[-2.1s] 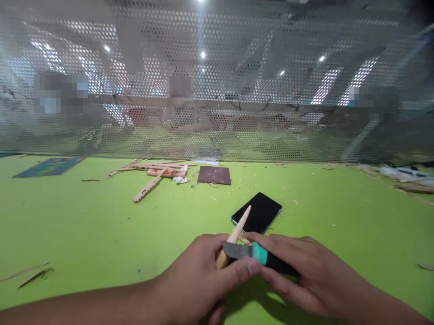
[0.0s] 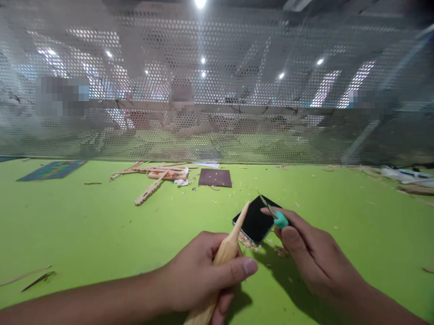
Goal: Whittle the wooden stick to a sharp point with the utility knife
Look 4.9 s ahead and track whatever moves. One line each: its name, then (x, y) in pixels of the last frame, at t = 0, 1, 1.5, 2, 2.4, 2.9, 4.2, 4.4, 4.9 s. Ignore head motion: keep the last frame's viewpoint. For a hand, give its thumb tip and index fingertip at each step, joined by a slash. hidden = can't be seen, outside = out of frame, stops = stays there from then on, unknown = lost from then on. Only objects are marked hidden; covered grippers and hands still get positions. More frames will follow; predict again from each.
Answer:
pointed wooden stick: (219, 265) (225, 266) (222, 264) (223, 267) (220, 265) (222, 264) (221, 261) (221, 264) (223, 272)
teal and black utility knife: (281, 220) (271, 248) (265, 254) (267, 252) (264, 257) (266, 246) (275, 235) (269, 239) (266, 267)
left hand: (259, 263)/(240, 279) (270, 270)/(251, 290) (260, 257)/(245, 302) (269, 281)/(254, 281) (259, 261)/(240, 303) (259, 262)/(247, 290) (252, 249)/(238, 302) (251, 250)/(242, 294) (269, 278)/(253, 283)
right hand: (276, 229)/(260, 215) (273, 263)/(258, 237) (270, 269)/(254, 237) (270, 263)/(252, 238) (267, 270)/(251, 240) (270, 256)/(258, 224) (273, 249)/(261, 218) (271, 249)/(256, 224) (269, 277)/(247, 246)

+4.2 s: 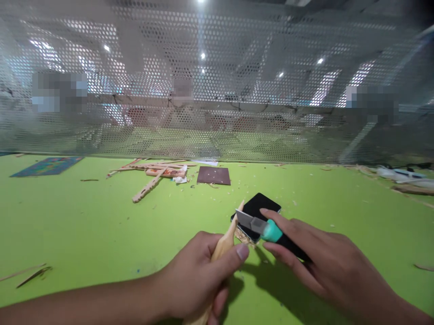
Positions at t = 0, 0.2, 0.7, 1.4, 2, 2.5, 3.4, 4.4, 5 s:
pointed wooden stick: (218, 257) (219, 260) (221, 269) (221, 260) (220, 259) (220, 259) (224, 260) (224, 259) (222, 257)
teal and black utility knife: (273, 232) (266, 236) (263, 263) (273, 234) (261, 254) (268, 235) (259, 251) (265, 243) (261, 248)
left hand: (249, 246)/(235, 297) (249, 247)/(239, 290) (266, 274)/(251, 279) (256, 254)/(249, 277) (261, 260)/(253, 278) (250, 248)/(249, 261) (255, 251)/(254, 262) (260, 255)/(246, 253) (259, 252)/(248, 261)
right hand: (271, 246)/(259, 215) (269, 246)/(254, 221) (266, 273)/(245, 243) (271, 249)/(261, 217) (265, 268)/(249, 234) (269, 245)/(257, 220) (259, 262)/(244, 236) (265, 253)/(248, 230) (262, 262)/(249, 229)

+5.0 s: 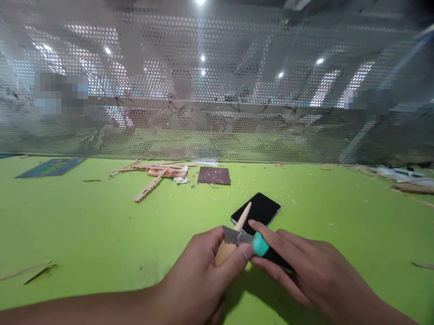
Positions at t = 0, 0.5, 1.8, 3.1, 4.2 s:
pointed wooden stick: (222, 255) (223, 252) (221, 249) (230, 245) (225, 264)
teal and black utility knife: (260, 246) (268, 231) (268, 230) (280, 212) (263, 257)
left hand: (258, 249)/(247, 259) (258, 249)/(248, 253) (258, 245)/(252, 252) (256, 243)/(251, 255) (271, 264)/(256, 266)
right hand: (261, 260)/(249, 227) (268, 243)/(256, 217) (269, 241)/(258, 212) (276, 222)/(267, 199) (271, 268)/(249, 236)

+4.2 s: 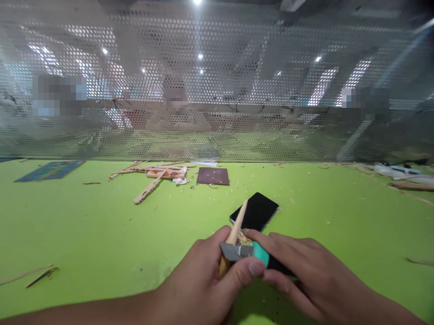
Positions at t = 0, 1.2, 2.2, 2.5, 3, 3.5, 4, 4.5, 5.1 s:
pointed wooden stick: (224, 265) (220, 254) (221, 252) (222, 250) (213, 279) (211, 281) (210, 287) (208, 278) (186, 276)
teal and black utility knife: (260, 256) (259, 247) (261, 239) (275, 222) (264, 240) (251, 226) (249, 163) (251, 165) (236, 222)
left hand: (268, 263)/(254, 265) (260, 248)/(243, 276) (255, 243)/(243, 281) (249, 236)/(237, 282) (243, 234)/(234, 263) (233, 224)/(231, 240) (241, 231)/(235, 247) (242, 237)/(235, 243) (203, 219)/(211, 251)
right hand: (268, 267)/(248, 236) (260, 260)/(249, 224) (261, 249)/(251, 214) (268, 234)/(261, 211) (244, 249)/(261, 259) (228, 212)/(247, 230) (240, 171)/(243, 167) (240, 170)/(243, 166) (229, 231)/(224, 217)

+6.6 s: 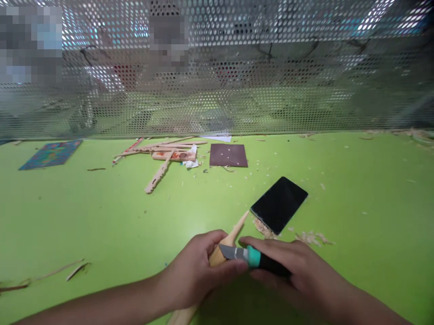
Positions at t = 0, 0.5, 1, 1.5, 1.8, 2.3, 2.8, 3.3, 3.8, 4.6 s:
teal and black utility knife: (256, 258) (253, 249) (260, 238) (252, 256) (251, 251) (252, 253) (251, 246) (249, 256) (261, 239) (256, 243)
left hand: (248, 263)/(231, 262) (243, 251)/(231, 262) (246, 257)/(236, 259) (250, 264)/(237, 264) (245, 255)/(240, 267) (251, 277)/(238, 257) (244, 254)/(240, 262) (249, 269)/(239, 255) (245, 259)/(240, 257) (244, 251)/(240, 258)
right hand: (252, 268)/(236, 243) (251, 261)/(243, 234) (257, 248)/(247, 225) (251, 268)/(235, 242) (251, 263)/(241, 232) (254, 263)/(242, 235) (252, 258)/(244, 228) (250, 269)/(237, 239) (259, 248)/(249, 225) (255, 254)/(248, 229)

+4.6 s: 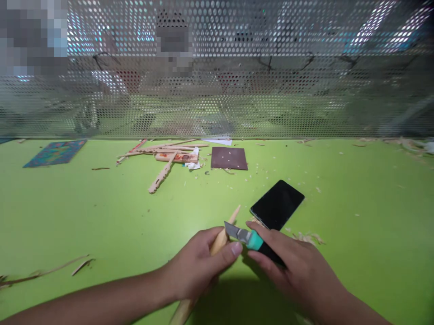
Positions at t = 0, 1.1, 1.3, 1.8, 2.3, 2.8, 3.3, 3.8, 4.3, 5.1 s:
teal and black utility knife: (256, 241) (248, 247) (256, 241) (252, 252) (251, 246) (258, 239) (251, 250) (262, 238) (252, 260) (255, 247)
left hand: (244, 248)/(240, 256) (248, 254)/(233, 266) (248, 254)/(240, 260) (251, 266)/(239, 255) (243, 246)/(242, 257) (244, 252)/(237, 248) (247, 259)/(236, 255) (252, 263)/(242, 260) (264, 283)/(248, 266) (255, 264)/(247, 258)
right hand: (255, 252)/(248, 228) (248, 259)/(240, 234) (255, 250)/(247, 228) (248, 262)/(238, 245) (251, 257)/(244, 232) (256, 248)/(247, 230) (248, 262)/(240, 238) (259, 245)/(250, 227) (249, 270)/(235, 252) (255, 258)/(244, 237)

